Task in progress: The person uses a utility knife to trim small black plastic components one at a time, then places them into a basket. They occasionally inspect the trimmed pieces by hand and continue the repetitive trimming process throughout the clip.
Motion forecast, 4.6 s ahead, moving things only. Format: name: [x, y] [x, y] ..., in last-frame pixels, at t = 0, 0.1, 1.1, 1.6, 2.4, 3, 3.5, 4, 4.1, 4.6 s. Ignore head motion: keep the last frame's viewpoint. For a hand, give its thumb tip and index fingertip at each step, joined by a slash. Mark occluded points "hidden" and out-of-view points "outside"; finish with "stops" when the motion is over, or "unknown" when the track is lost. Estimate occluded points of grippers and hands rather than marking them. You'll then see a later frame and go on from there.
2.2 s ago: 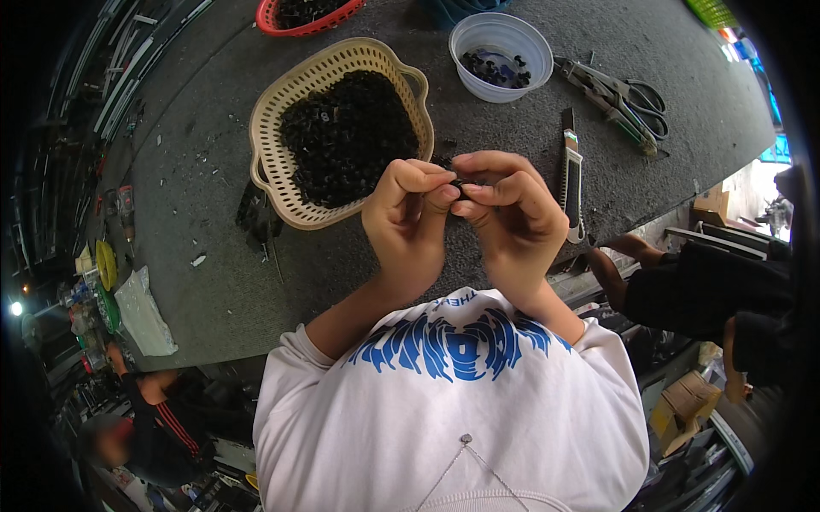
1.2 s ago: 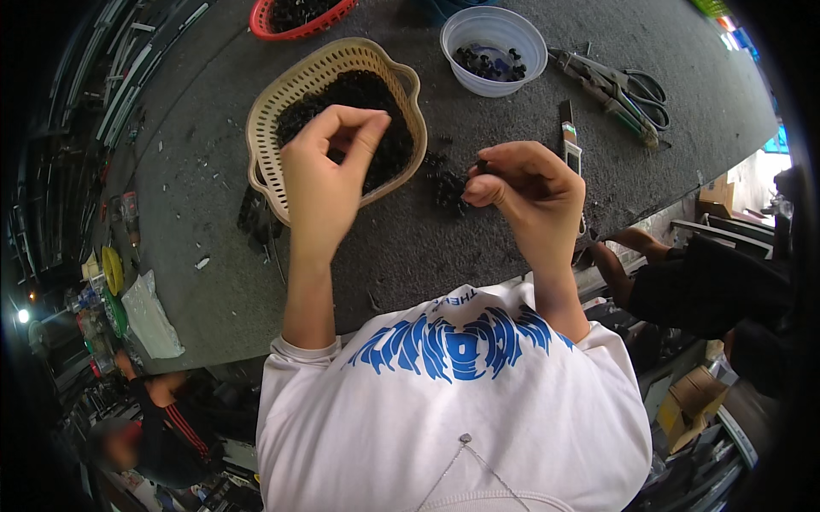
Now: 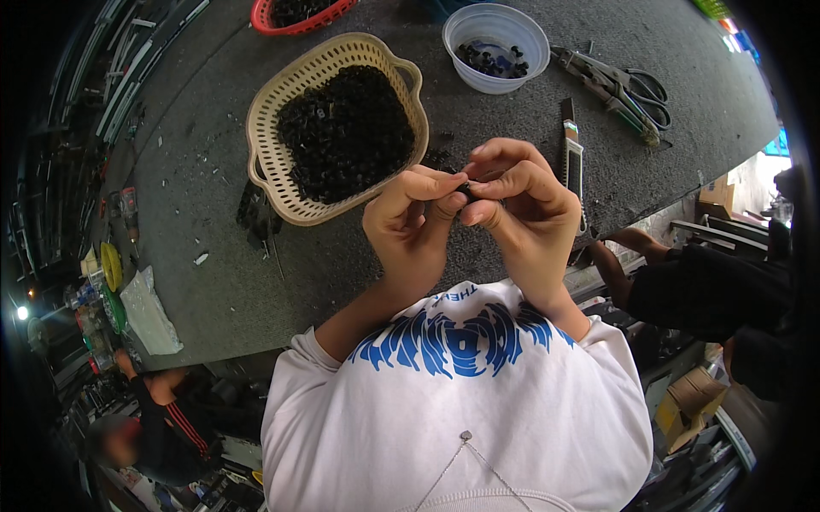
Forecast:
small black plastic component: hidden hidden [480, 167] [471, 163] [461, 167] [449, 187] [478, 151] [483, 155] [459, 172] [398, 229]
left hand: [466, 194]/[459, 186] [460, 193]/[451, 191] [354, 121]/[353, 116] [367, 111]/[367, 101] [444, 157]/[463, 153] [436, 181]/[441, 176] [380, 119]/[370, 116] [354, 117]/[353, 110] [372, 133]/[375, 123] [387, 229]/[403, 213]
right hand: [458, 218]/[474, 195] [453, 220]/[473, 202] [492, 172]/[488, 158] [477, 176]/[477, 158] [470, 175]/[464, 160] [442, 198]/[456, 190] [471, 170]/[486, 163] [479, 174]/[477, 147] [465, 186]/[463, 161] [401, 238]/[405, 223]

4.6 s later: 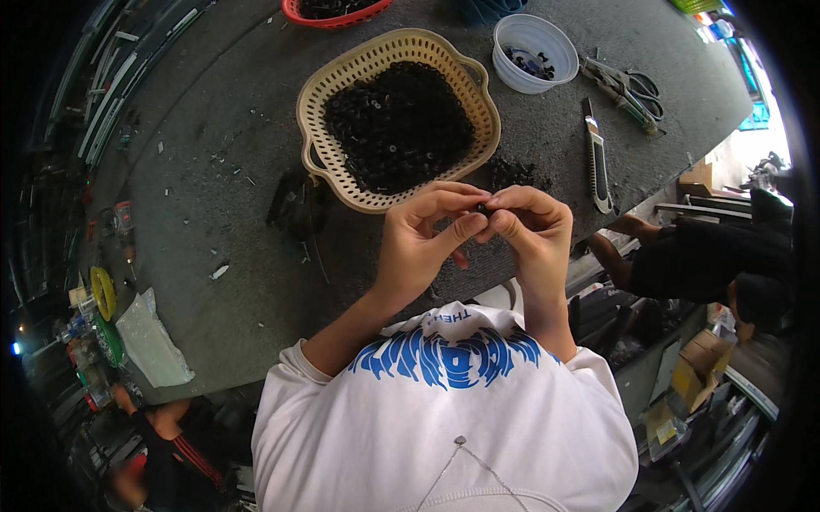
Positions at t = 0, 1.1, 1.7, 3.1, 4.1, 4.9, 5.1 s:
small black plastic component: hidden hidden [543, 186] [513, 203] [537, 181] [484, 178] [477, 183]
left hand: [476, 210]/[484, 196] [415, 124]/[410, 116] [417, 124]/[410, 121] [511, 212]/[508, 194] [421, 133]/[412, 130] [420, 145]/[421, 125] [423, 159]/[427, 146]
right hand: [491, 217]/[490, 204] [566, 126]/[569, 113] [546, 192]/[546, 181] [517, 213]/[516, 199] [530, 190]/[540, 174] [488, 192]/[486, 177] [486, 194]/[482, 183]

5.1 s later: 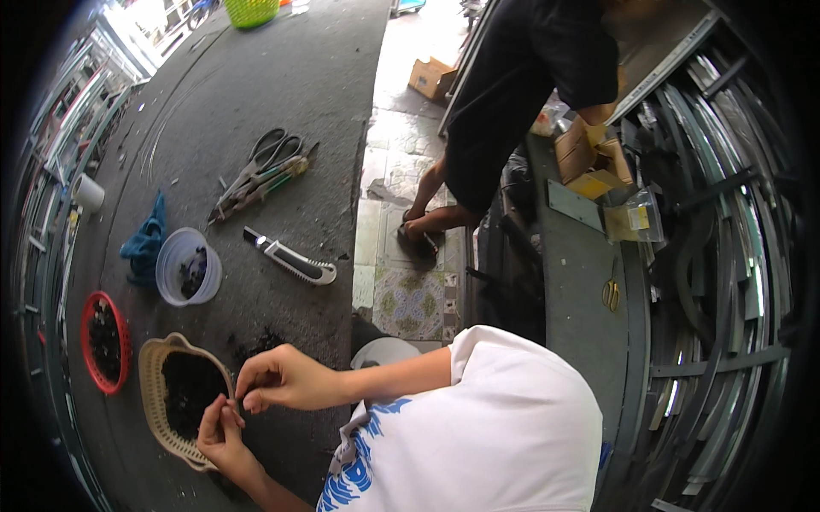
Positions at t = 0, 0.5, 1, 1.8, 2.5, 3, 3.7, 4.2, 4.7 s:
small black plastic component: [238, 403] [249, 410] [250, 417] [241, 409] [245, 393] hidden hidden hidden hidden
left hand: [225, 406]/[221, 395] [232, 404]/[242, 397] [248, 411]/[252, 418] [240, 416]/[254, 406] [287, 391]/[309, 389] [306, 375]/[320, 379] [226, 390]/[230, 389] [209, 401]/[204, 399] [200, 400]/[196, 399]
right hand: [248, 402]/[242, 397] [253, 409]/[250, 410] [254, 422]/[259, 415] [260, 417]/[250, 406] [255, 402]/[242, 388] [257, 382]/[245, 375] [273, 320]/[264, 318] [278, 330]/[272, 324] [276, 326]/[274, 319]

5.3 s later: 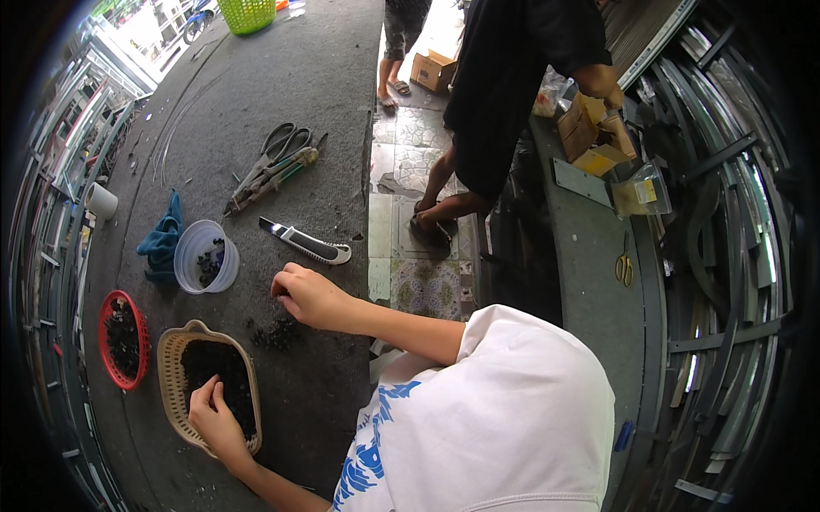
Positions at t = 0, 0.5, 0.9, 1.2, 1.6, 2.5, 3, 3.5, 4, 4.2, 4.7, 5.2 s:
small black plastic component: [274, 297] [270, 302] [268, 303] [251, 341] [244, 378] [235, 397] [245, 340] [241, 353] [244, 358] [243, 357] [239, 378] [234, 384]
left hand: [213, 387]/[208, 376] [211, 385]/[213, 384] [207, 381]/[203, 372] [211, 374]/[213, 368] [226, 378]/[231, 360] [235, 398]/[243, 399] [218, 387]/[212, 385] [229, 386]/[219, 379] [228, 382]/[223, 386] [220, 378]/[217, 380] [203, 378]/[206, 379] [213, 377]/[215, 362]
right hand: [284, 303]/[278, 295] [277, 304]/[269, 297] [275, 308]/[265, 299] [259, 343]/[256, 337] [250, 377]/[248, 376] [244, 407]/[257, 397] [252, 345]/[247, 337] [254, 356]/[240, 350] [258, 360]/[244, 355] [255, 361]/[244, 356] [246, 383]/[244, 376] [242, 381]/[241, 381]

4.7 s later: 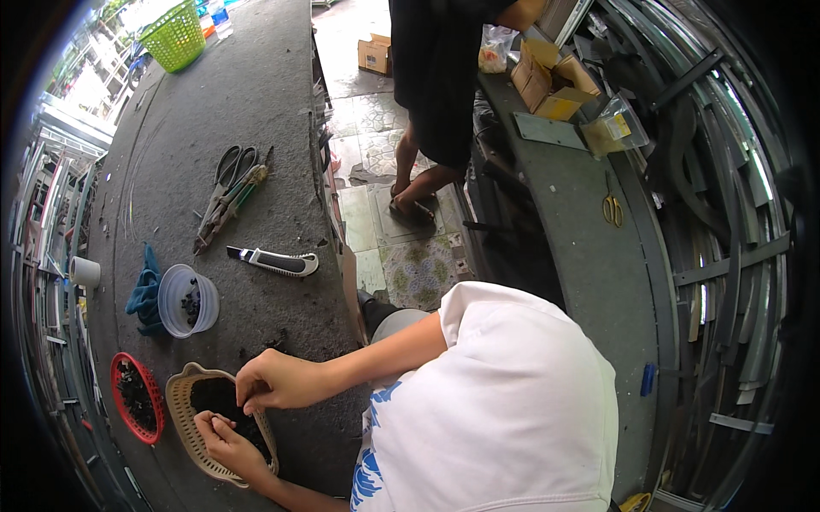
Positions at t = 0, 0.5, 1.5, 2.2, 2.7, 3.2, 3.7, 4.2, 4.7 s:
left hand: [214, 415]/[217, 415] [221, 413]/[220, 397] [234, 425]/[230, 415] [226, 420]/[219, 406] [248, 421]/[251, 414] [231, 403]/[228, 407] [248, 401]/[242, 402] [246, 399]/[237, 400] [253, 417]/[242, 416]
right hand: [250, 411]/[246, 405] [242, 412]/[242, 411] [245, 430]/[252, 424] [239, 424]/[237, 414] [256, 425]/[252, 414] [197, 336]/[191, 327] [286, 333]/[272, 330] [275, 343]/[267, 338] [274, 359]/[263, 355]

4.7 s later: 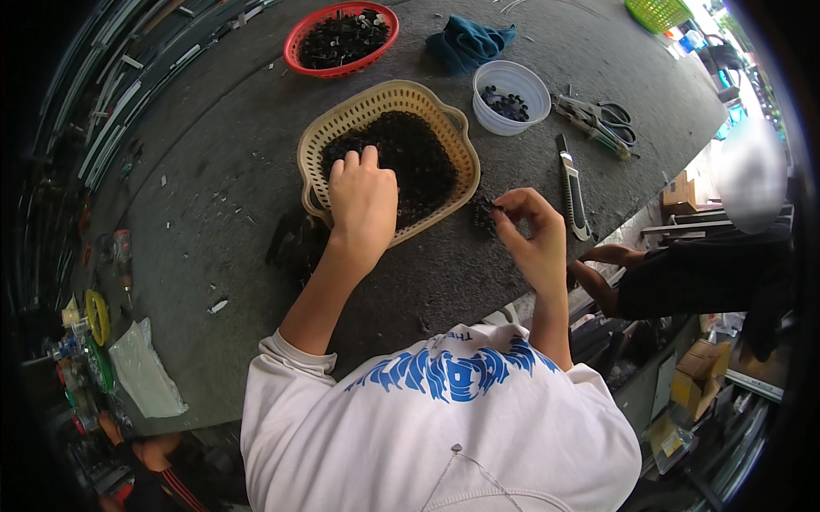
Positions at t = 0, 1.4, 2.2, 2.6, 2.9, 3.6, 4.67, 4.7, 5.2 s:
small black plastic component: [495, 207] [478, 213] [435, 201] [468, 198] [469, 194] [445, 219] [442, 234] [444, 234] hidden
left hand: [390, 192]/[384, 178] [465, 200]/[476, 203] [433, 195]/[417, 211] [402, 141]/[396, 132] [396, 144]/[391, 134] [432, 198]/[437, 192] [443, 228]/[439, 234] [443, 230]/[439, 236] [466, 199]/[468, 188]
right hand: [496, 218]/[498, 206] [493, 223]/[483, 212] [443, 219]/[449, 214] [467, 211]/[473, 201] [473, 214]/[472, 197] [468, 227]/[461, 215] [450, 240]/[465, 242] [449, 241]/[464, 243] [480, 192]/[480, 188]

